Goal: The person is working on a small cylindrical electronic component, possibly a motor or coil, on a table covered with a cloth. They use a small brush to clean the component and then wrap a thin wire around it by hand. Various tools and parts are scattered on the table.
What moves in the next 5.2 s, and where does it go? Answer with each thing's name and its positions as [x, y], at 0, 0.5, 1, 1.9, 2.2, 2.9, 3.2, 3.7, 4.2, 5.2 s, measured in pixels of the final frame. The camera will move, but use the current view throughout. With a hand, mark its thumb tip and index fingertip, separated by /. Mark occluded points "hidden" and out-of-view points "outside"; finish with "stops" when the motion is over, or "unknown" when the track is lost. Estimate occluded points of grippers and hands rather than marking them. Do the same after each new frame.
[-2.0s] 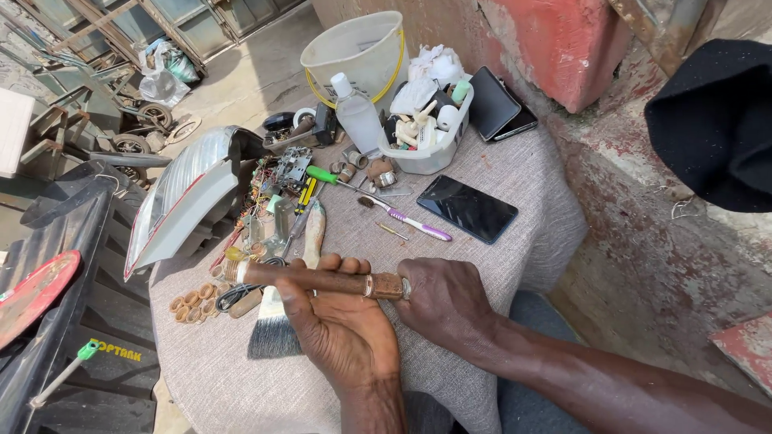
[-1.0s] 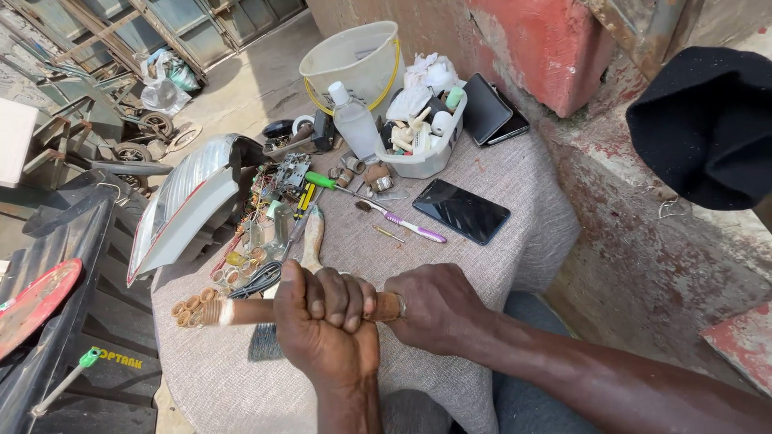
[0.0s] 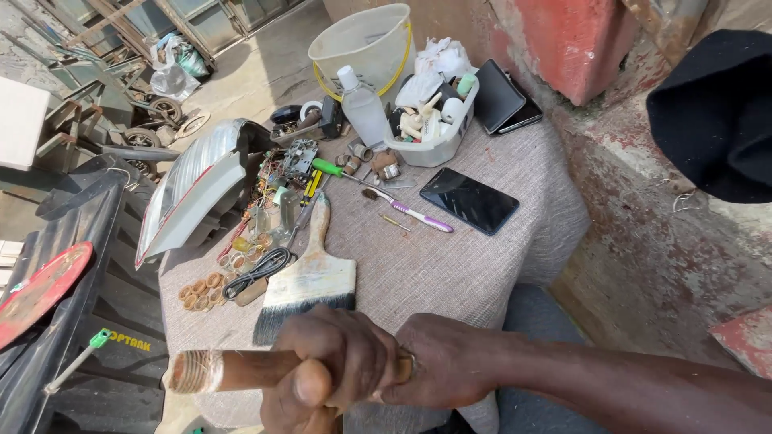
rusty brown threaded pipe: [287, 369] [316, 234] [300, 272] [325, 337] [291, 389] [312, 337] stops
small grey threaded metal fitting: [411, 364] [394, 276] [401, 275] [423, 351] [432, 381] [399, 320] stops
left hand: [328, 371]/[327, 393] [332, 187]/[335, 242] [295, 228]/[340, 262] [297, 293]/[339, 331] [291, 414]/[320, 416] [259, 317]/[305, 342] stops
right hand: [385, 391]/[425, 382] [362, 307]/[382, 301] [371, 292]/[379, 291] [396, 300]/[425, 311] [400, 432]/[427, 412] [389, 297]/[414, 348] [394, 334]/[389, 310] [400, 338]/[393, 306] [398, 343]/[396, 303] [398, 329]/[401, 310]

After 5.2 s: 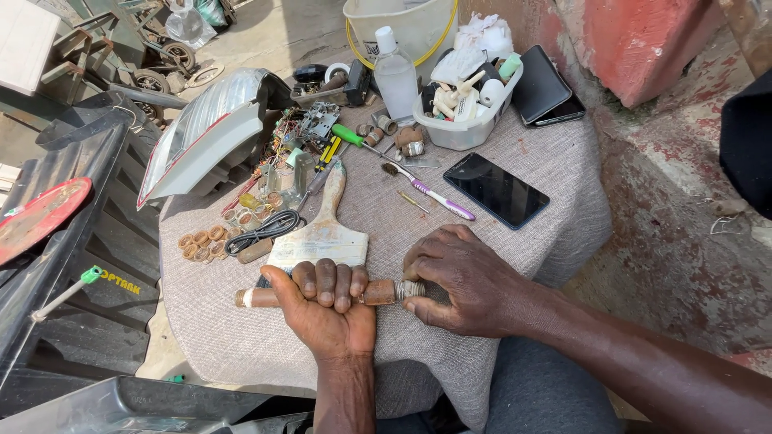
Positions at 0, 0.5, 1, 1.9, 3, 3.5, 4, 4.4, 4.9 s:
small grey threaded metal fitting: [411, 291] [413, 291] [419, 276] [412, 275] [409, 283] stops
left hand: [260, 270]/[311, 297] [261, 271]/[310, 299] [258, 271]/[308, 297] [247, 284]/[303, 296] stops
right hand: [408, 305]/[413, 286] [408, 305]/[412, 286] [414, 290]/[421, 267] [412, 294]/[425, 269] [405, 288]/[402, 275] [407, 296]/[400, 272] stops

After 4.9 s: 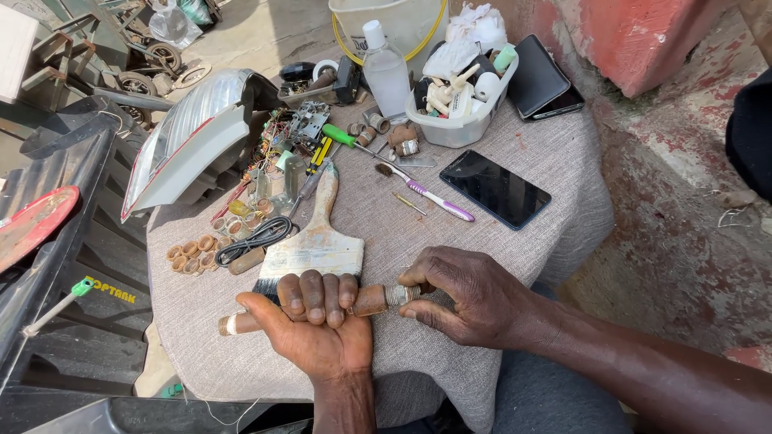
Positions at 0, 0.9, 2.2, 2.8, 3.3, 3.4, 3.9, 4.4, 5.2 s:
rusty brown threaded pipe: [303, 312] [302, 313] [305, 317] [303, 316] [342, 279] [358, 287] [273, 336] [279, 335] [294, 326]
small grey threaded metal fitting: [403, 294] [402, 296] [404, 301] [411, 279] [434, 277] [436, 286] [402, 315] [394, 295] [407, 298]
left hand: [235, 301]/[299, 316] [236, 298]/[299, 318] [238, 303]/[303, 321] [249, 300]/[321, 314] [284, 244]/[348, 285] [299, 251]/[358, 292] [215, 308]/[289, 343] [222, 312]/[291, 330] [237, 298]/[300, 320]
right hand: [404, 313]/[402, 284] [403, 311]/[407, 290] [403, 303]/[424, 295] [412, 291]/[415, 274] [424, 286]/[437, 268] [423, 293]/[437, 283] [402, 328]/[386, 340] [405, 303]/[397, 285] [407, 317]/[405, 292]

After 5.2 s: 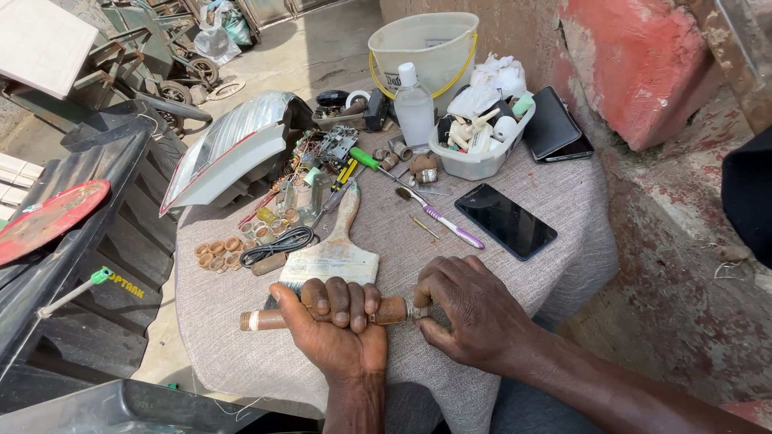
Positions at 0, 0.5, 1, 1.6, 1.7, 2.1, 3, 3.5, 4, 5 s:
rusty brown threaded pipe: [323, 316] [325, 303] [336, 277] [337, 280] [338, 283] [359, 277] [365, 269] stops
small grey threaded metal fitting: [420, 309] [424, 298] [438, 296] [440, 300] [436, 299] [436, 278] [432, 280] [427, 279] [418, 275] [419, 276]
thin brass metal pin: [426, 228] [426, 228] [426, 228] [426, 228] [426, 228] [426, 228] [426, 228] [426, 228] [426, 228] [447, 260]
left hand: [269, 290]/[323, 316] [315, 276]/[333, 289] [367, 265]/[380, 269] [365, 271]/[363, 269] [363, 263]/[355, 277] [378, 246]/[356, 250] [425, 298]/[429, 269] [411, 288]/[419, 266] [414, 284]/[415, 261] [421, 289]/[424, 261]
right hand: [419, 327]/[419, 303] [412, 328]/[411, 290] [428, 309]/[418, 288] [424, 314]/[427, 292] [423, 317]/[433, 293] [422, 292]/[433, 276] [429, 296]/[439, 276] [426, 296]/[429, 268] [426, 296]/[435, 276] [455, 262]/[465, 267]

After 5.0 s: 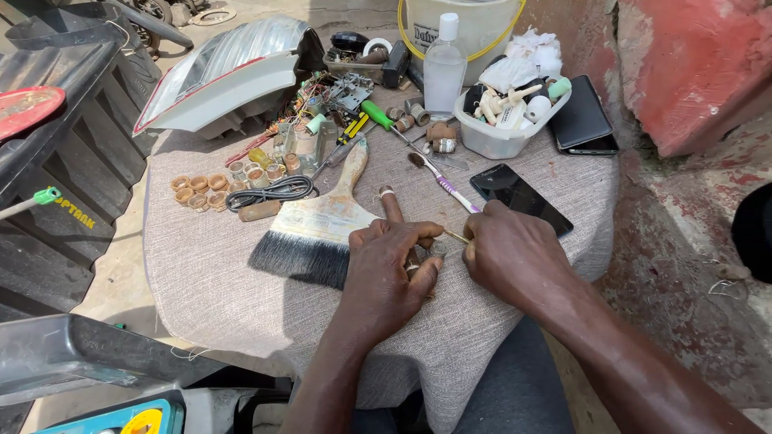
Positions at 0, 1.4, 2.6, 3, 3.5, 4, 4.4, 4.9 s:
small grey threaded metal fitting: [434, 250] [450, 254] stops
thin brass metal pin: [457, 237] [482, 239] [485, 242] [484, 243] [482, 243] [484, 241] [484, 242] [489, 237]
left hand: [435, 264]/[442, 235] [448, 263]/[452, 246] [449, 257]/[449, 244] stops
right hand: [469, 241]/[475, 247] [483, 232]/[466, 238] [477, 235]/[464, 241] [476, 236]/[462, 240] [471, 238]/[460, 244] [477, 234]/[463, 239] [475, 237]/[461, 243] [484, 230]/[468, 237]

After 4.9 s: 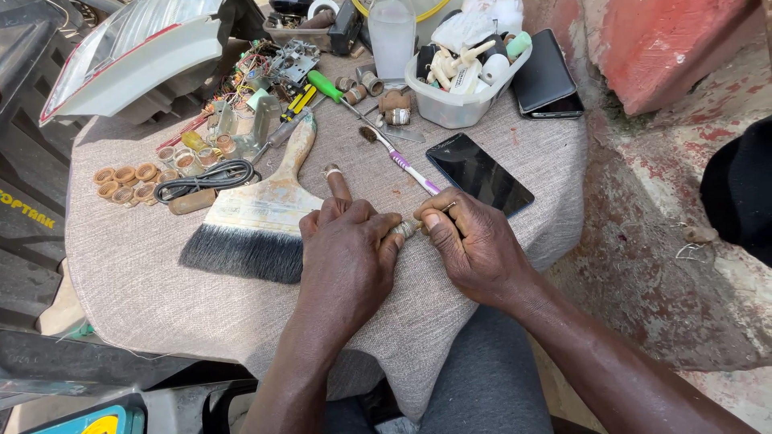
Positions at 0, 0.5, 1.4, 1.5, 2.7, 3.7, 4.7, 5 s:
thin brass metal pin: [438, 213] [440, 208] [436, 215] [434, 217] [442, 211] [432, 228] [444, 216] [437, 221]
left hand: [400, 233]/[400, 221] [401, 238]/[401, 223] [402, 247]/[403, 229] [404, 246]/[404, 229] [400, 251]/[403, 230] [407, 253]/[400, 232] [408, 249]/[400, 230] [407, 244]/[401, 233]
right hand: [430, 207]/[416, 215] [437, 203]/[422, 211] [432, 205]/[419, 215] [429, 206]/[417, 218] [438, 203]/[422, 214] [423, 221]/[417, 232] [437, 208]/[427, 223] [427, 212]/[416, 222]

